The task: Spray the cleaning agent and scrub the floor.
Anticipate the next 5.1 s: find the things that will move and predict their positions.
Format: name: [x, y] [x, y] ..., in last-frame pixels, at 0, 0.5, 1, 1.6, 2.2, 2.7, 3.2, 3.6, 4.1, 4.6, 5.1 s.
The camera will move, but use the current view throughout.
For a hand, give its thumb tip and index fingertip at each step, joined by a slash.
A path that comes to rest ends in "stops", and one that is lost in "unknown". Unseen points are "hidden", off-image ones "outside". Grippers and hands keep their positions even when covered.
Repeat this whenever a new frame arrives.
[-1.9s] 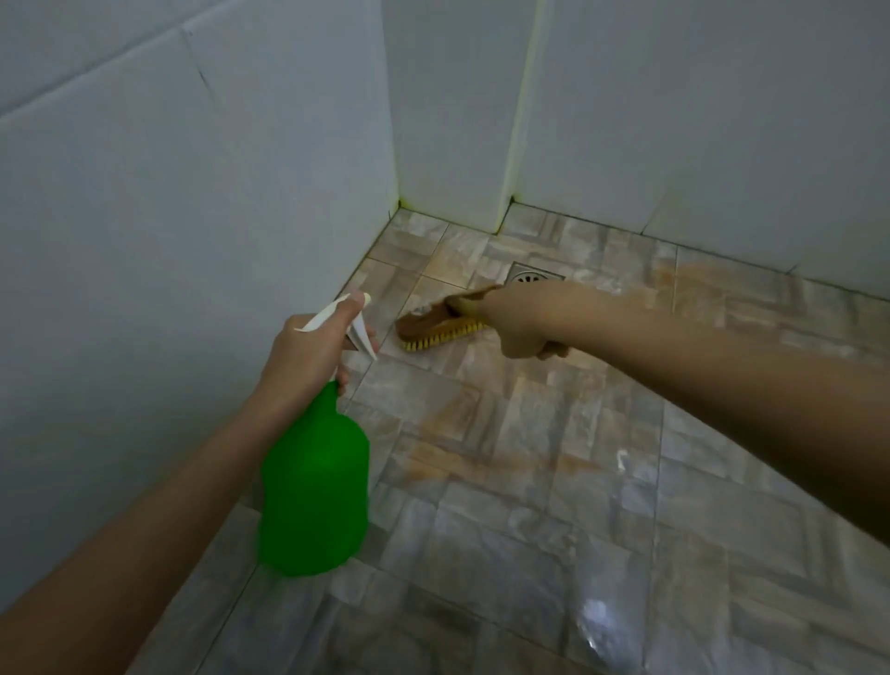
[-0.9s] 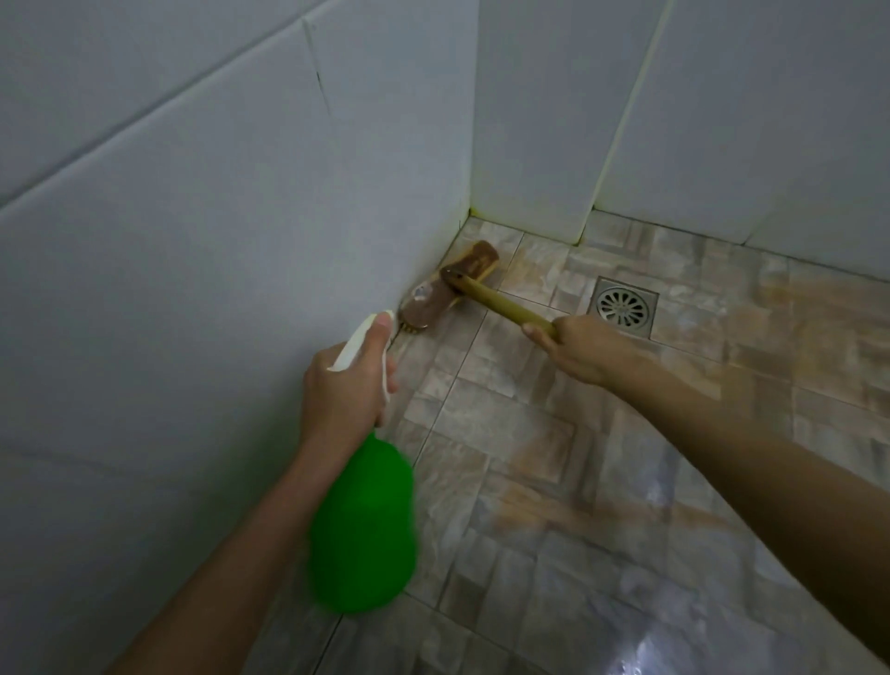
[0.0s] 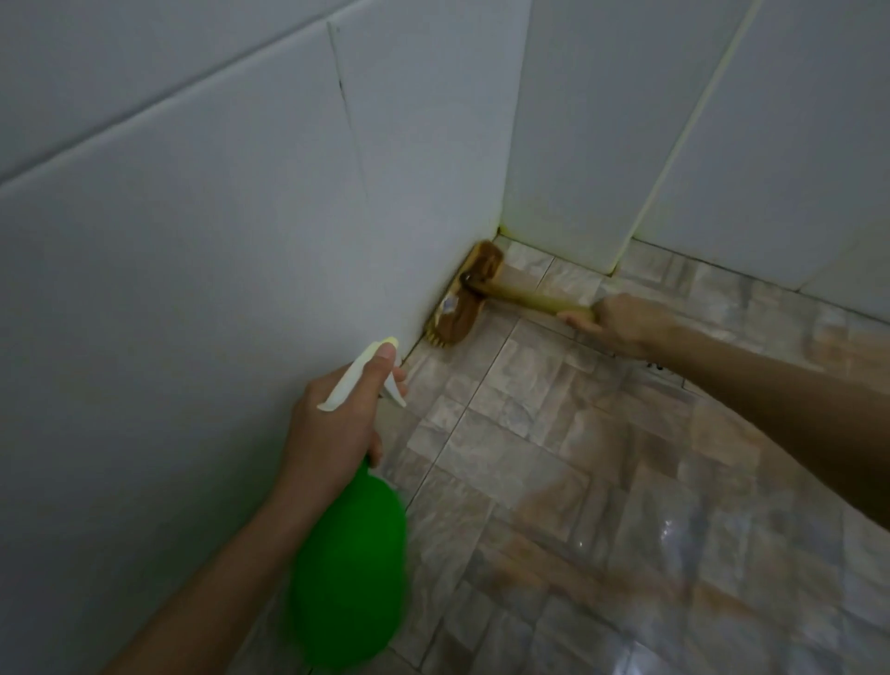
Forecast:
green spray bottle: [352, 536] [262, 636] outside outside outside outside outside [286, 671] [322, 604] outside outside
wooden scrub brush with handle: [471, 288] [451, 320] [341, 486] [261, 589] [243, 655] [413, 599] [461, 432] [520, 349] [531, 269] [543, 349] [614, 424]
left hand: [387, 338]/[409, 362] [307, 389]/[341, 411] outside outside outside outside [277, 522]/[323, 556] [329, 418]/[367, 453] [377, 378]/[405, 418] [354, 511]/[366, 566] outside
right hand: [565, 318]/[613, 338] [532, 372]/[572, 403] [438, 574]/[492, 612] outside outside/[300, 660] [513, 658]/[420, 573] [526, 523]/[479, 415] [538, 413]/[530, 359] [556, 321]/[539, 254] [592, 431]/[556, 342] [672, 509]/[629, 408]

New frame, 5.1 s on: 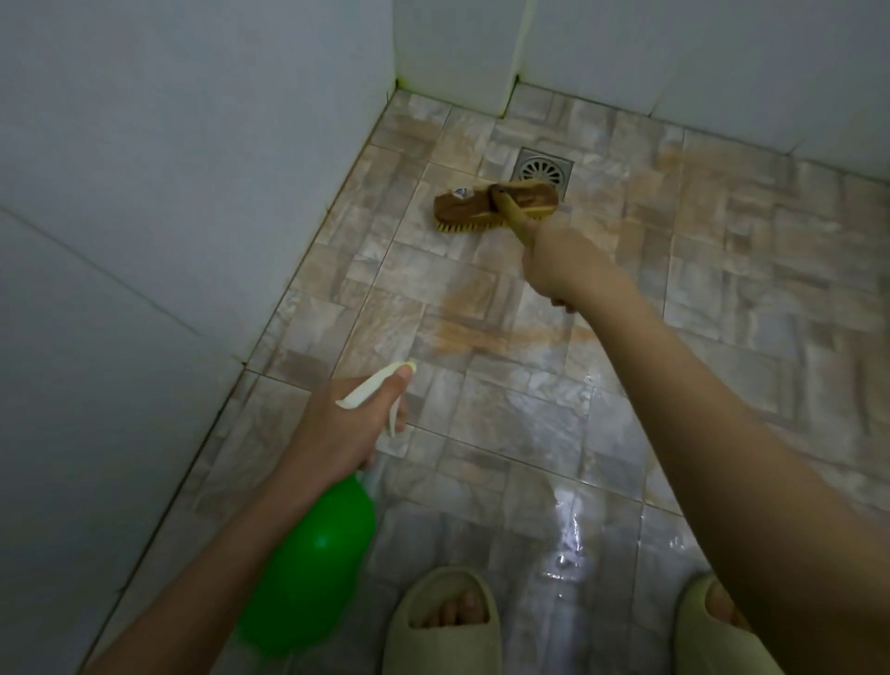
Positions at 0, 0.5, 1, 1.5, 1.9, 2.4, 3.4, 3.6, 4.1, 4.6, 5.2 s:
green spray bottle: [320, 536] [320, 508] [313, 517] [323, 509] [358, 493] [417, 460] [448, 371] [441, 364] [455, 364] [521, 364] [566, 335]
wooden scrub brush with handle: [499, 202] [509, 237] [492, 306] [495, 378] [537, 326] [614, 277] [579, 221] [574, 203] [620, 287] [681, 264] [742, 293]
left hand: [406, 360]/[401, 421] [393, 323]/[405, 365] [374, 329]/[390, 360] [388, 317]/[406, 357] [434, 307]/[449, 344] [496, 296]/[508, 331] [497, 212]/[524, 242] [489, 201]/[513, 231] [501, 201]/[528, 231] [590, 203]/[607, 236] [668, 174]/[675, 207]
right hand: [542, 253]/[509, 189] [549, 303]/[516, 225] [538, 381]/[513, 291] [536, 464]/[516, 361] [573, 407]/[554, 316] [653, 352]/[628, 271] [603, 289]/[589, 207] [609, 266]/[588, 189] [647, 361]/[634, 275] [709, 342]/[690, 262] [833, 337]/[792, 309]

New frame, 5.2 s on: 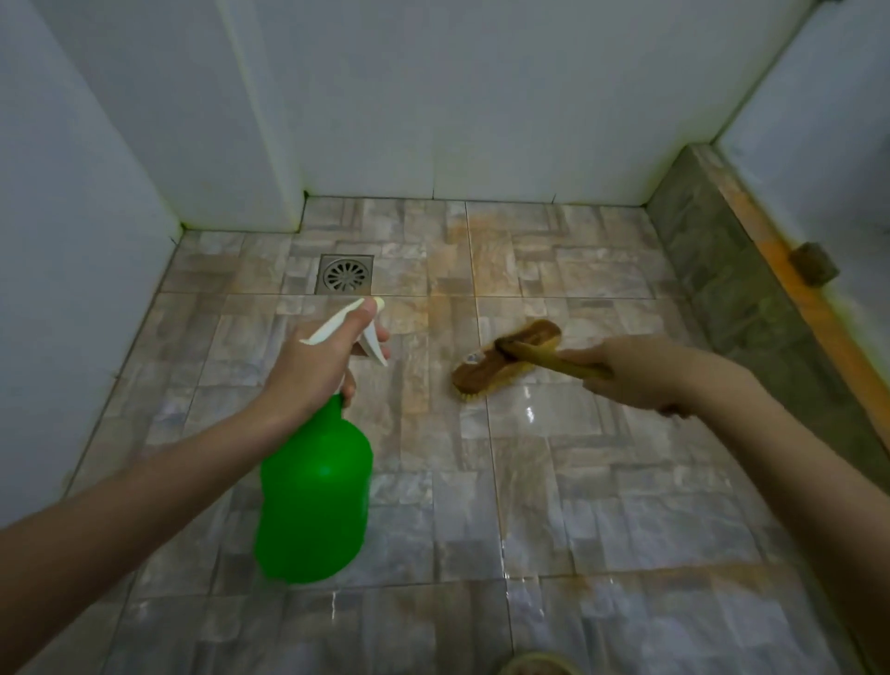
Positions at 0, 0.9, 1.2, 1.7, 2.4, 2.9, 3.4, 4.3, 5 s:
green spray bottle: [317, 470] [323, 427] [315, 406] [358, 411] [392, 356] [376, 361] [360, 385] [363, 394] [336, 394]
wooden scrub brush with handle: [508, 352] [391, 258] [371, 253] [457, 272] [533, 199] [486, 220] [466, 198] [470, 225] [395, 238]
left hand: [368, 291]/[386, 317] [326, 279]/[353, 308] [315, 262]/[345, 289] [369, 270]/[391, 292] [402, 224]/[428, 240] [384, 227]/[408, 252] [380, 251]/[396, 290] [382, 258]/[401, 292] [340, 251]/[368, 274]
right hand: [581, 373]/[551, 354] [463, 287]/[436, 265] [428, 276]/[402, 265] [512, 292]/[488, 274] [553, 252]/[540, 196] [511, 241]/[502, 227] [491, 234]/[472, 200] [511, 267]/[479, 230] [462, 282]/[429, 246]

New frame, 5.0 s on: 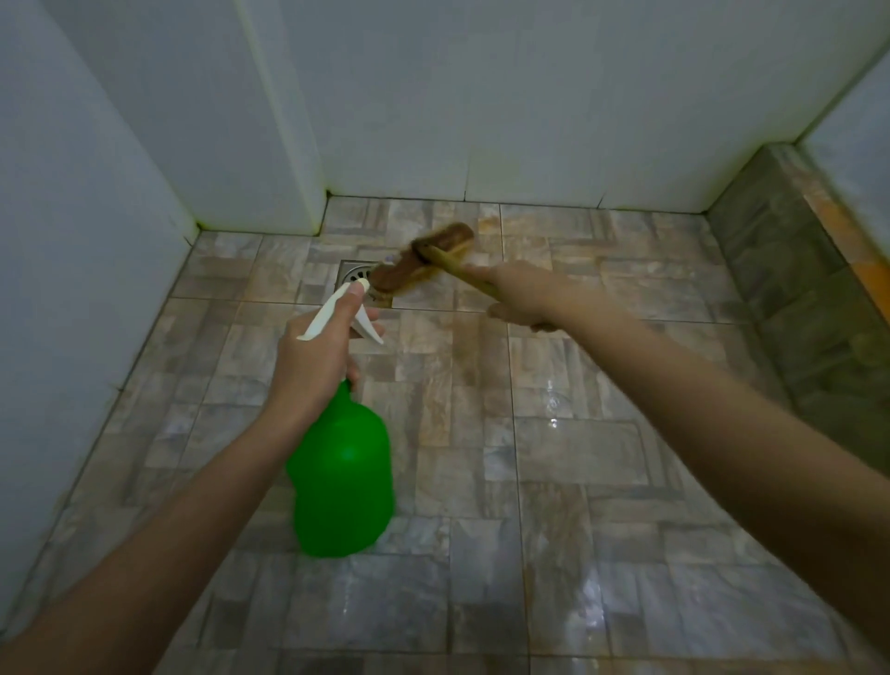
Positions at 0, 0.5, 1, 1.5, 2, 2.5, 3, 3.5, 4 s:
green spray bottle: [341, 450] [326, 456] [327, 435] [269, 439] [237, 432] [217, 462] [258, 489] [394, 489] [454, 434]
wooden scrub brush with handle: [423, 255] [463, 276] [474, 241] [421, 207] [355, 240] [397, 244] [436, 244] [562, 308] [558, 247]
left hand: [356, 277]/[386, 307] [337, 289]/[366, 331] [329, 275]/[359, 294] [262, 269]/[295, 287] [228, 263]/[257, 279] [217, 281]/[245, 296] [272, 291]/[308, 316] [431, 286]/[456, 308] [510, 258]/[531, 298]
right hand: [496, 309]/[461, 265] [530, 298]/[498, 271] [500, 274]/[487, 232] [442, 258]/[435, 216] [392, 303]/[369, 231] [442, 308]/[407, 239] [475, 301]/[439, 236] [606, 346]/[580, 298] [605, 303]/[563, 241]

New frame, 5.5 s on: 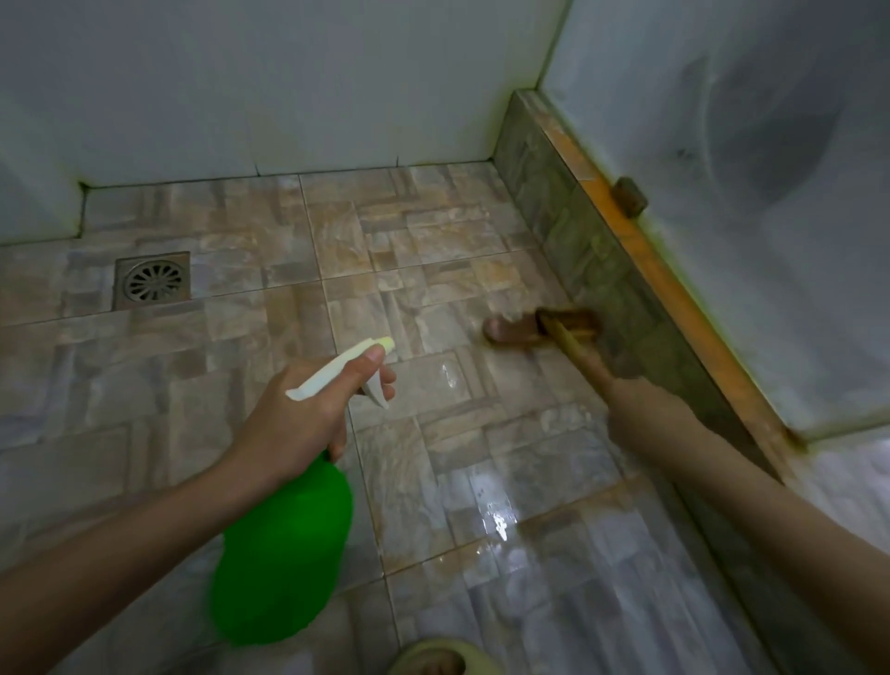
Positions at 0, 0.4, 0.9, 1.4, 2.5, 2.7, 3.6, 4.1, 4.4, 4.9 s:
green spray bottle: [288, 518] [314, 548] [329, 579] [347, 598] outside outside outside outside outside outside
wooden scrub brush with handle: [545, 326] [556, 343] [581, 392] [586, 399] [603, 428] [599, 430] [567, 463] [565, 458] [642, 534] [646, 509]
left hand: [380, 340]/[399, 377] [419, 373]/[435, 410] [447, 413]/[453, 454] [488, 443]/[485, 471] [520, 637]/outside outside outside outside outside outside
right hand: [623, 413]/[564, 339] [641, 432]/[584, 352] [678, 495]/[628, 412] [656, 467]/[634, 416] [648, 476]/[612, 412] [650, 488]/[616, 421] [623, 540]/[604, 477] [622, 540]/[604, 479] [698, 629]/[668, 549] [707, 583]/[675, 508]

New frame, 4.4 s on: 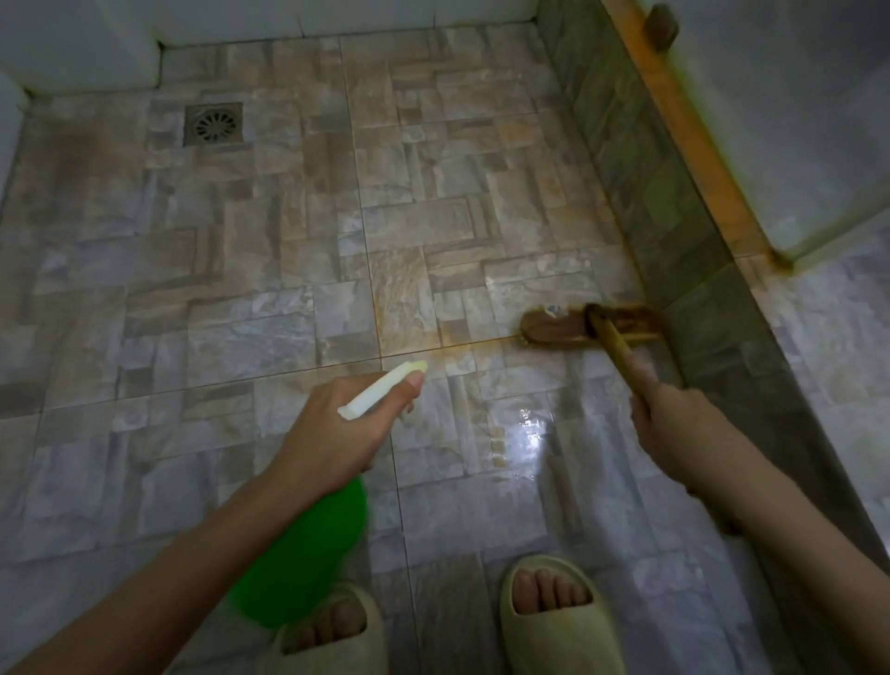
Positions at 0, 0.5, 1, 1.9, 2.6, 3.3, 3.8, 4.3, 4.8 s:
green spray bottle: [306, 526] [369, 493] [363, 482] [235, 548] [216, 567] [132, 552] [143, 502] [182, 466] [241, 422]
wooden scrub brush with handle: [595, 323] [605, 306] [575, 334] [417, 360] [378, 386] [335, 392] [323, 273] [347, 298] [395, 264]
left hand: [413, 365]/[417, 402] [470, 343]/[474, 378] [446, 337]/[450, 373] [350, 395]/[350, 432] [311, 410]/[329, 429] [185, 369]/[227, 396] [177, 334]/[223, 366] [195, 293]/[235, 338] [266, 248]/[301, 288]
right hand: [630, 398]/[617, 337] [650, 369]/[632, 305] [626, 423]/[607, 344] [519, 422]/[465, 364] [491, 443]/[420, 385] [438, 450]/[366, 389] [414, 337]/[350, 278] [434, 358]/[361, 289] [463, 336]/[405, 264]

